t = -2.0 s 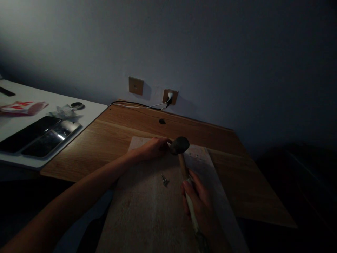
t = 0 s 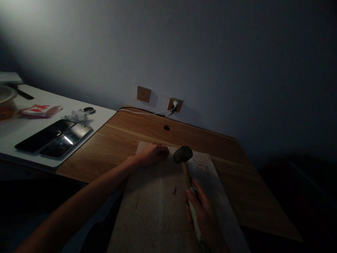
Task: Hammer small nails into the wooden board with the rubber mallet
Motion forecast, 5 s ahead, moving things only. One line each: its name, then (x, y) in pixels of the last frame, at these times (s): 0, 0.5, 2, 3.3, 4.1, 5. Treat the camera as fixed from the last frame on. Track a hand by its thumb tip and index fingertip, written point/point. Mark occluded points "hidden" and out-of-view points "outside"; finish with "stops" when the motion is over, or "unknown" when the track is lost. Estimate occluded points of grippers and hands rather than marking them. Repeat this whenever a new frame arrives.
rubber mallet with white grip: (190, 188) (190, 188) (195, 195) (177, 183) (201, 190) (175, 180)
small metal nail: (175, 190) (175, 190) (175, 190) hidden (176, 190) (157, 151)
left hand: (164, 155)/(167, 156) (164, 155)/(168, 156) (158, 156)/(159, 159) (157, 155)/(164, 146) (173, 188)/(175, 190) (152, 155)/(159, 149)
right hand: (186, 186)/(187, 178) (187, 186)/(186, 178) (193, 193)/(192, 183) (172, 180)/(173, 171) (196, 188)/(196, 181) (169, 178)/(168, 170)

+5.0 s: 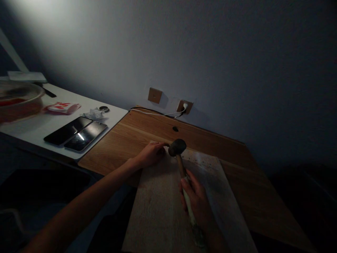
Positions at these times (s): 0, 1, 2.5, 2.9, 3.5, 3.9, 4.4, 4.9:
rubber mallet with white grip: (185, 180) (211, 213) (181, 197) stops
pale wooden board: (183, 197) (183, 197) (243, 198) (216, 193) (173, 187) stops
small metal nail: (167, 150) (166, 152) (161, 149) (161, 149) (161, 149) (161, 149) (162, 148) (160, 146)
left hand: (163, 154)/(169, 149) (162, 154)/(167, 147) (224, 218)/(230, 203) (186, 195)/(190, 190) (150, 155)/(152, 149) (157, 147)/(160, 148) (162, 149)/(162, 152) (165, 140)/(162, 142)
right hand: (181, 177)/(178, 169) (201, 214)/(195, 204) (310, 237)/(312, 235) (294, 248)/(288, 239) (215, 170)/(213, 169) (200, 157)/(196, 158) (191, 157)/(189, 158) (186, 155)/(184, 157)

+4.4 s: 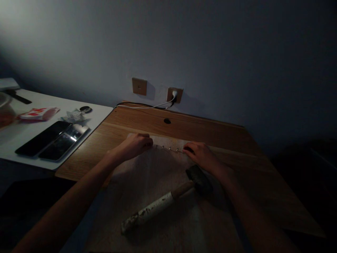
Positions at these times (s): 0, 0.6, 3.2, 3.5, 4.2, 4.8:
left hand: (150, 146)/(151, 149) (151, 136)/(149, 139) unknown
right hand: (184, 150)/(182, 152) (177, 150)/(175, 151) (162, 145)/(165, 148) (155, 147)/(152, 146) (188, 157)/(184, 151) (198, 179)/(193, 161)

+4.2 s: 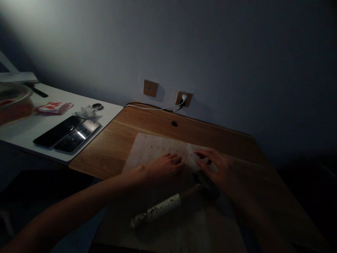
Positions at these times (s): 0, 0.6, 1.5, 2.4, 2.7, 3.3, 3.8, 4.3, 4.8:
rubber mallet with white grip: (180, 198) (180, 198) (180, 198) (180, 198) (180, 198) (180, 198) (256, 233) outside (259, 203)
pale wooden board: (172, 186) (173, 185) (165, 179) (137, 161) (158, 173) (190, 198) stops
left hand: (181, 173)/(181, 173) (142, 200)/(150, 191) (119, 212)/(128, 188) (91, 166)/(91, 152) (110, 184)/(110, 168) (155, 185)/(161, 179) (189, 168)/(187, 166) (191, 168)/(194, 168) (199, 164)/(203, 165)
right hand: (197, 160)/(193, 153) (205, 182)/(201, 165) (209, 184)/(209, 168) (173, 170)/(175, 160) (195, 180)/(197, 168) (209, 216)/(202, 198) (245, 229)/(231, 212) (282, 230)/(255, 216) (236, 197)/(230, 194)

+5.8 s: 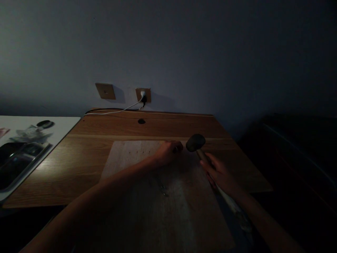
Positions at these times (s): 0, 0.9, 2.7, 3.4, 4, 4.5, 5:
rubber mallet with white grip: (214, 177) hidden hidden (214, 182) (208, 180) (203, 179) (202, 179)
left hand: (177, 153)/(182, 152) (179, 153)/(181, 150) (156, 166)/(161, 164) (169, 152)/(174, 151) (170, 152)/(172, 151) (169, 153)/(173, 152) (166, 155)/(170, 151)

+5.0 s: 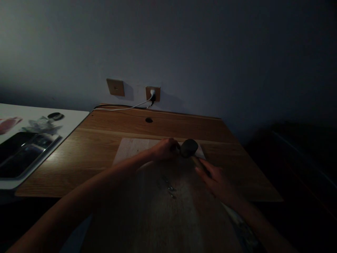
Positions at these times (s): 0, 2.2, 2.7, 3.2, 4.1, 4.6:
rubber mallet with white grip: (211, 183) hidden (204, 184) (205, 182) (207, 184) (205, 184)
left hand: (174, 155)/(178, 152) (170, 154)/(172, 152) (169, 152)/(171, 152) (166, 190)/(168, 184) (161, 152)/(166, 151) (162, 152)/(166, 153)

